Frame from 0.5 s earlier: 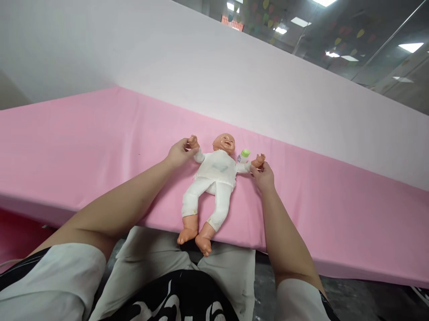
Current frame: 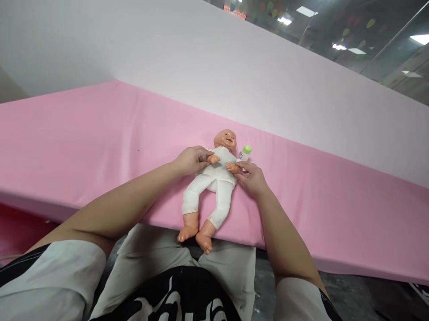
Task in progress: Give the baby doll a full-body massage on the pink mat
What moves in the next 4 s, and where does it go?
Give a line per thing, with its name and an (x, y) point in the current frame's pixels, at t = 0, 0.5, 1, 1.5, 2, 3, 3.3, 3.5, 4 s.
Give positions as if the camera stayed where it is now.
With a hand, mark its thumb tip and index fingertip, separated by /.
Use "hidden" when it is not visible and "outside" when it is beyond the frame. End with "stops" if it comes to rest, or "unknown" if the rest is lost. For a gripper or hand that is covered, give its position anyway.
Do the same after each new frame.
left hand: (208, 165)/(214, 156) (189, 146)/(184, 142) (207, 160)/(211, 152) (206, 157)/(208, 150) (187, 147)/(183, 145) (204, 151)/(202, 148) (187, 146)/(183, 144) (188, 146)/(183, 144) (208, 165)/(212, 158)
right hand: (235, 173)/(234, 164) (257, 166)/(263, 165) (239, 169)/(241, 160) (242, 165)/(247, 155) (256, 168)/(263, 165) (247, 163)/(256, 153) (261, 163)/(265, 163) (258, 166)/(265, 164) (234, 174)/(233, 167)

